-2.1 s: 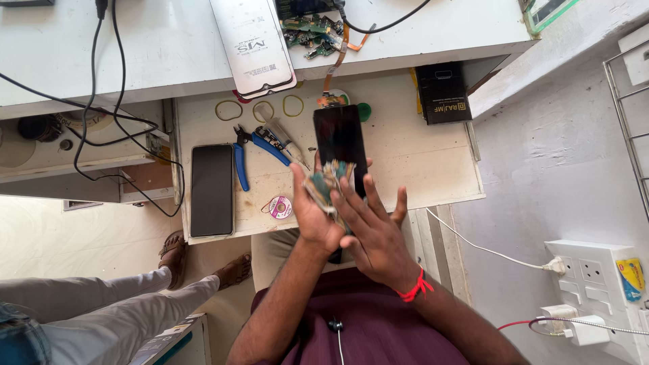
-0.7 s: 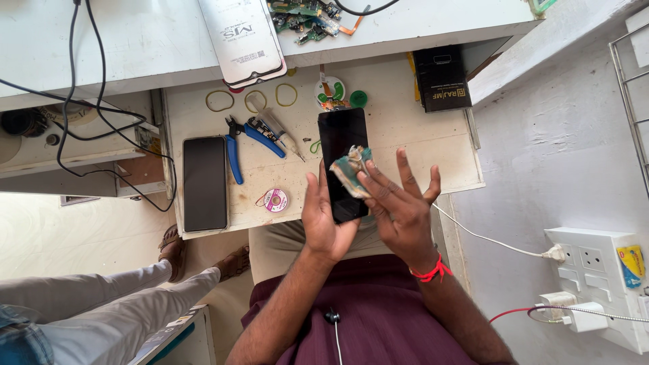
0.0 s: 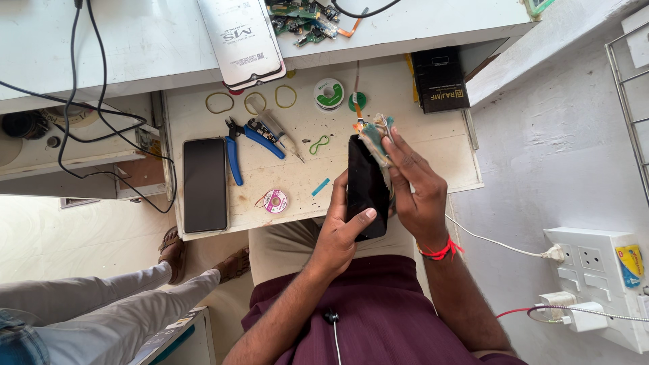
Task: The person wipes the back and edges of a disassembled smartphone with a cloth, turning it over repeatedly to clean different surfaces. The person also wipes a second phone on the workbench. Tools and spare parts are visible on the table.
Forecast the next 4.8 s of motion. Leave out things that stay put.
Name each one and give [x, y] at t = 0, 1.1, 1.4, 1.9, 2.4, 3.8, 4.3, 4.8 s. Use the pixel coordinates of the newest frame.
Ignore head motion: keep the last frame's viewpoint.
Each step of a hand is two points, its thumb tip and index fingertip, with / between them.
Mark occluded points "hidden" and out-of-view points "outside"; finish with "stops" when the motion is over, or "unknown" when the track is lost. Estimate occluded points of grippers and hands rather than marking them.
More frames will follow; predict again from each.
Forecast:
phone display panel with orange flex cable: [368, 188] [363, 171] [353, 185] [351, 180] [352, 154] [335, 155] [331, 154] [337, 154]
teal and beige striped cloth: [376, 139] [355, 157] [361, 133] [366, 120] [333, 173] [376, 193] [394, 205] [376, 201]
left hand: [374, 211]/[357, 165] [349, 192]/[355, 154] [337, 182]/[351, 151] [333, 181]/[348, 155] [300, 164]/[354, 136] [326, 160]/[329, 126] [315, 156]/[328, 127] [316, 158]/[332, 126]
right hand: [393, 165]/[387, 140] [368, 220]/[365, 159] [373, 192]/[373, 137] [370, 183]/[377, 129] [341, 214]/[328, 185] [388, 184]/[380, 174] [415, 199]/[403, 197] [378, 192]/[374, 194]

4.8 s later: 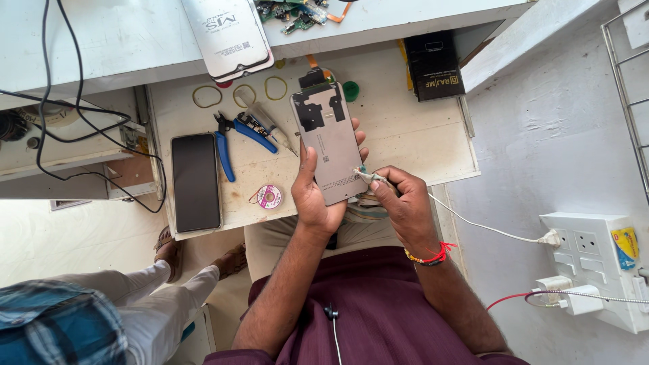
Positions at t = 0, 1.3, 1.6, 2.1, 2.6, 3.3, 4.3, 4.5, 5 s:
phone display panel with orange flex cable: [330, 144] [322, 143] [325, 145] [328, 146] [345, 145] [356, 167] [358, 174] stops
teal and beige striped cloth: [371, 191] [370, 187] [373, 186] [379, 175] [339, 154] [399, 143] [382, 173] [382, 173] [398, 168]
left hand: [308, 148]/[324, 116] [296, 146]/[324, 115] [301, 147]/[328, 118] [297, 147]/[330, 120] [320, 158]/[355, 132] [325, 165]/[344, 138] [334, 170]/[344, 143] [333, 170]/[344, 143] [325, 164]/[342, 139]
right hand: [373, 182]/[369, 184] [374, 176]/[368, 181] [378, 173]/[371, 178] [395, 165]/[387, 165] [347, 192]/[348, 156] [402, 145]/[403, 137] [368, 171]/[366, 146] [371, 171]/[366, 149] [384, 163]/[383, 151]

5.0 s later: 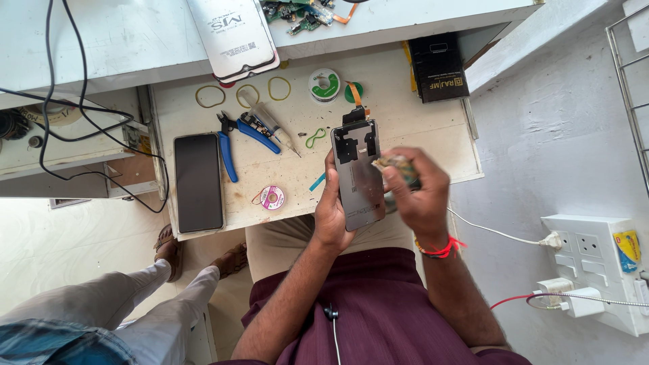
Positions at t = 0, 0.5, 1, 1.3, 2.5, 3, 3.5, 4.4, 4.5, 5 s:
teal and beige striped cloth: [401, 172] [363, 141] [366, 142] [364, 144] [371, 150] [369, 153] [377, 155] [386, 173] [396, 179] [443, 168]
left hand: [327, 167]/[344, 142] [333, 167]/[351, 139] [334, 168]/[351, 140] [334, 166]/[350, 142] [345, 169]/[351, 142] [339, 169]/[346, 142] [343, 170]/[348, 143] [336, 166]/[346, 140] [332, 163]/[345, 139] [324, 159]/[339, 133]
right hand: [387, 167]/[386, 155] [357, 151]/[350, 140] [362, 146]/[354, 139] [360, 149]/[354, 142] [367, 134]/[361, 128] [358, 139]/[359, 128] [363, 140]/[365, 133] [394, 129]/[394, 141] [410, 124]/[409, 141] [462, 117]/[458, 108]

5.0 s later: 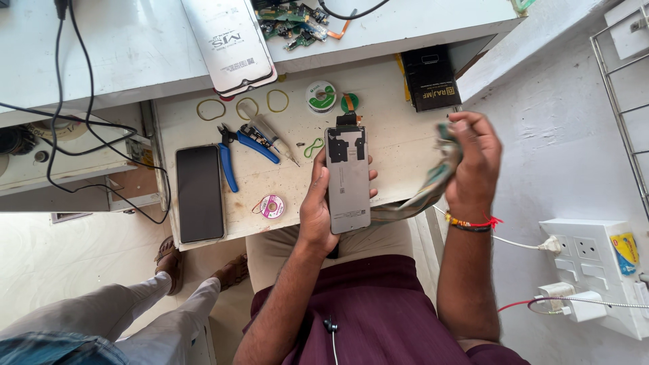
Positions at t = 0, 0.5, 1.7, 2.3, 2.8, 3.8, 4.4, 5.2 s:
phone display panel with orange flex cable: [348, 179] [352, 204] [351, 214] [349, 219] [350, 220] [355, 222] [349, 226] [345, 243]
teal and beige striped cloth: [438, 174] [364, 171] [381, 171] [358, 167] [375, 175] [367, 167] [365, 163] [379, 154]
left hand: [321, 167]/[336, 141] [347, 171]/[349, 161] [352, 170]/[361, 176] [350, 175]/[355, 169] [354, 178]/[353, 169] [358, 175]/[355, 174] [358, 182]/[354, 185] [358, 198]/[354, 200]
right hand: [455, 124]/[452, 116] [371, 157]/[368, 149] [387, 143]/[392, 132] [360, 171]/[355, 165] [378, 152]/[380, 157] [382, 158]/[379, 154] [365, 162]/[383, 149] [380, 133]/[403, 125]

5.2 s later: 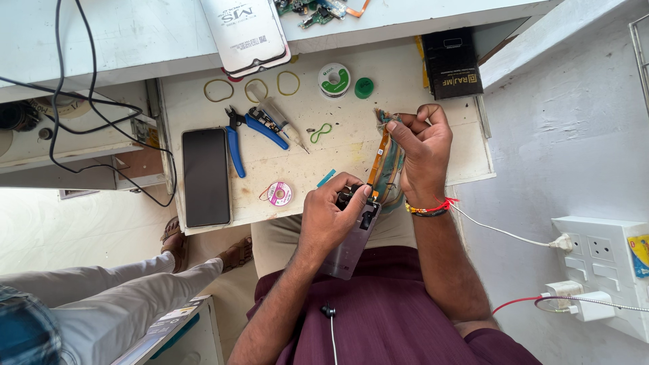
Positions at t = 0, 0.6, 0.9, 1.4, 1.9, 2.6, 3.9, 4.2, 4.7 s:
phone display panel with orange flex cable: [351, 235] [353, 228] [346, 232] [344, 234] [345, 232] [346, 232] [348, 190] [360, 174] [351, 170]
teal and beige striped cloth: [390, 145] [370, 177] [370, 186] [376, 180] [376, 185] [378, 171] [334, 133] [363, 109] [352, 105]
left hand: [366, 190]/[362, 192] [364, 181]/[362, 177] [361, 181]/[343, 175] [361, 181]/[350, 178] [362, 179]/[357, 176] [364, 180]/[359, 179] [320, 129]/[351, 133] [337, 146]/[354, 121] [335, 153]/[349, 124]
right hand: [392, 123]/[417, 115] [378, 168]/[368, 164] [374, 172]/[363, 165] [378, 158]/[367, 156] [384, 163]/[367, 159] [371, 150]/[368, 142] [357, 185]/[347, 121] [382, 173]/[370, 113] [359, 162]/[359, 106]

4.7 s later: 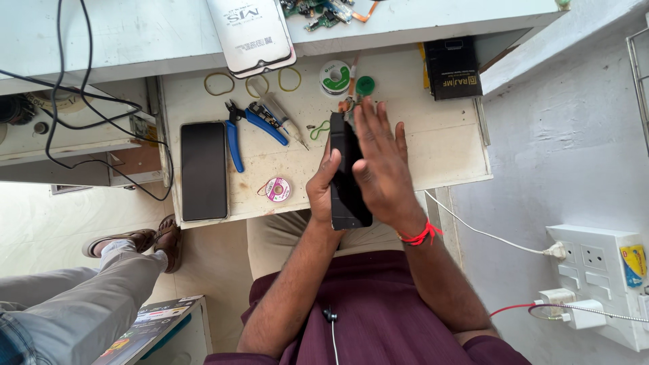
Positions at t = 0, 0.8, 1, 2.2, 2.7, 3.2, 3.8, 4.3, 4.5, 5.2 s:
phone display panel with orange flex cable: [349, 172] [346, 167] [340, 164] [356, 186] [331, 171] [368, 197] [384, 188] [356, 195] [345, 181] [359, 188]
teal and beige striped cloth: [353, 107] [364, 161] [342, 167] [359, 146] [337, 207] [414, 162] [388, 139] [361, 135] [363, 150] [384, 135]
left hand: [334, 154]/[348, 126] [318, 145]/[351, 125] [313, 149]/[339, 122] [325, 166]/[358, 163] [295, 161]/[332, 136] [361, 184]/[346, 138] [377, 197]/[374, 150] [334, 188]/[362, 167] [319, 176]/[354, 159] [348, 194]/[349, 156]
right hand: [358, 164]/[360, 110] [378, 175]/[377, 157] [356, 193]/[344, 170] [374, 160]/[362, 139] [365, 220]/[340, 197] [429, 173]/[408, 145] [402, 198]/[386, 140] [357, 185]/[350, 135] [349, 200]/[348, 160] [396, 152]/[387, 129]

